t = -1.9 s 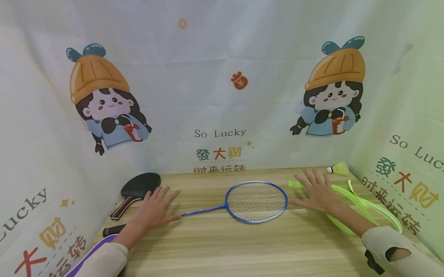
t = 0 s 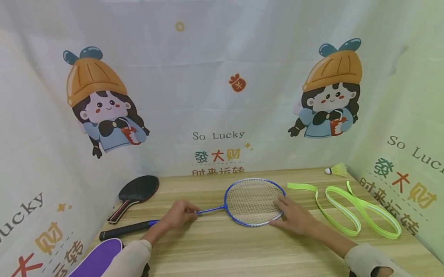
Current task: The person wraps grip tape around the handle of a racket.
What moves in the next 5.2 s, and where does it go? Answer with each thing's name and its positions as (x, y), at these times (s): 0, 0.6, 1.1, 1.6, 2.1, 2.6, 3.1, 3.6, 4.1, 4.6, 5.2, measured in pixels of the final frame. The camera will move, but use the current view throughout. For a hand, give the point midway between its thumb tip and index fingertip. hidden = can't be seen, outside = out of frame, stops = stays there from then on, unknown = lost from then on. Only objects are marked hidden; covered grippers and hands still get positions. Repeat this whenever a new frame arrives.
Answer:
blue badminton racket: (212, 210) (217, 192) (229, 174) (244, 158) (245, 145) (240, 133) (224, 128) (216, 129) (216, 128) (211, 131) (203, 133)
left hand: (196, 208) (200, 193) (213, 180) (228, 167) (231, 160) (224, 169) (225, 169) (221, 168) (223, 168) (219, 163) (211, 162)
right hand: (264, 205) (265, 186) (256, 169) (235, 166) (232, 154) (230, 139) (219, 135) (225, 164) (225, 194) (225, 194) (249, 189)

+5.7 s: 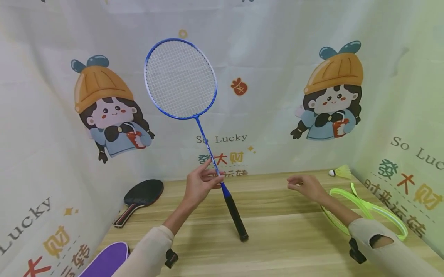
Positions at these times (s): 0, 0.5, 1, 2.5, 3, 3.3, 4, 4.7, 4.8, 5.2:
blue badminton racket: (203, 136) (203, 136) (203, 136) (212, 132) (210, 133) (210, 132) (209, 133) (214, 132) stops
neon yellow grip tape: (361, 205) (361, 204) (361, 204) (350, 195) (344, 192) stops
left hand: (213, 164) (213, 163) (213, 163) (219, 162) (218, 163) (218, 162) (221, 171) (225, 188) (226, 188) (227, 179)
right hand: (277, 180) (289, 184) (289, 188) (235, 188) (227, 189) stops

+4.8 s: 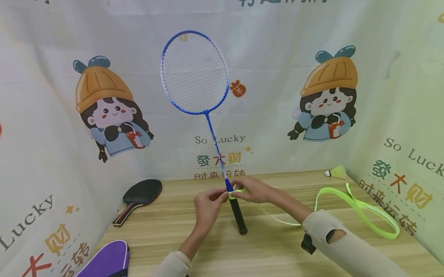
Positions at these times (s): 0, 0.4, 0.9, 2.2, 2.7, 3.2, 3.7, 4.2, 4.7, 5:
blue badminton racket: (212, 132) (211, 134) (207, 135) (208, 135) (202, 140) (198, 141) (202, 140) (201, 141) stops
neon yellow grip tape: (334, 190) (334, 190) (334, 190) (333, 192) (333, 193) (332, 194) (332, 197) stops
right hand: (223, 190) (223, 189) (223, 190) (223, 195) (221, 195) (223, 196) (224, 196) (223, 197) (217, 199) (219, 199)

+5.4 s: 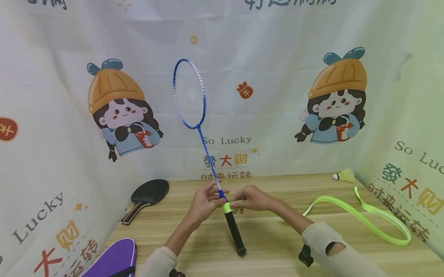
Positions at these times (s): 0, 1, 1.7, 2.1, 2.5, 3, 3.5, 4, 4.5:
blue badminton racket: (205, 144) (202, 145) stops
neon yellow grip tape: (339, 202) (338, 206) (336, 208) (334, 209) (333, 209) (332, 209) (330, 208) (326, 210) (323, 211)

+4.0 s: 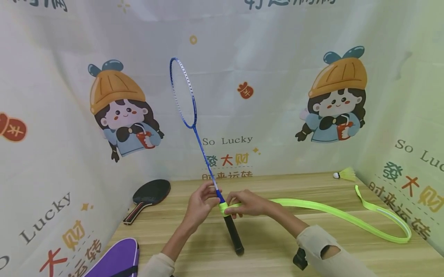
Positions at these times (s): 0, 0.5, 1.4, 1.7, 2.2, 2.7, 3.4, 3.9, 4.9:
blue badminton racket: (201, 144) (199, 145) (199, 147) (199, 145) (196, 147) (192, 147) (193, 145) (196, 145) (191, 145)
neon yellow grip tape: (327, 209) (324, 210) (323, 211) (322, 211) (319, 214) (316, 217) (313, 218) (311, 220) (309, 222)

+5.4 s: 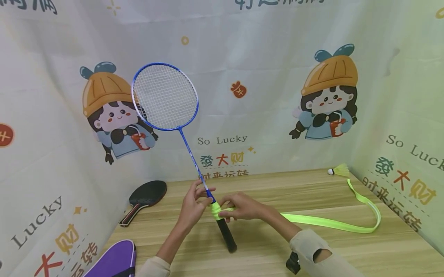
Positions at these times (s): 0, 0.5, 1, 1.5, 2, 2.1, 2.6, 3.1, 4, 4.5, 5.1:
neon yellow grip tape: (302, 219) (300, 220) (300, 219) (299, 219) (298, 220) (298, 220) (297, 218) (297, 214) (294, 212) (293, 214) (286, 213)

